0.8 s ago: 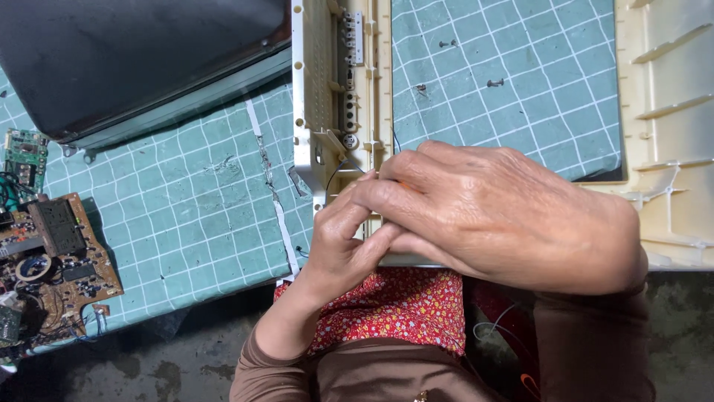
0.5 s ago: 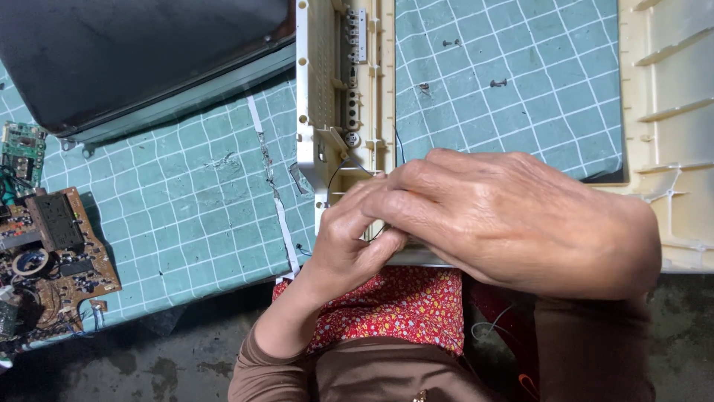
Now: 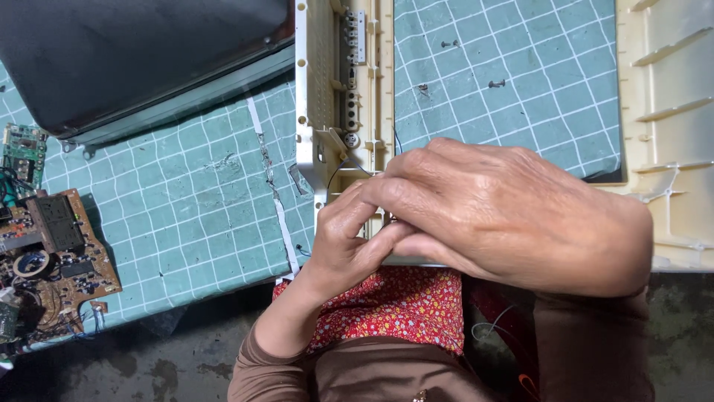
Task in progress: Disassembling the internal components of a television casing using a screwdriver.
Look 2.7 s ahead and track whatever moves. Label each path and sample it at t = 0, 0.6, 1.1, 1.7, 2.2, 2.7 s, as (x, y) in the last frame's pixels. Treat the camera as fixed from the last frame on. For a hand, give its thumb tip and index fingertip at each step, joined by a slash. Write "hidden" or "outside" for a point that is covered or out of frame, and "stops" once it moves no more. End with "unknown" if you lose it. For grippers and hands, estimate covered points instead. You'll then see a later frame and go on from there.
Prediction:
orange-handled screwdriver: (393, 213) (406, 183) (410, 196) (398, 212) stops
right hand: (387, 247)/(374, 206) (400, 226)/(384, 202) (407, 227)/(388, 212) (384, 246)/(375, 202) (383, 250)/(386, 203) (387, 246)/(379, 201)

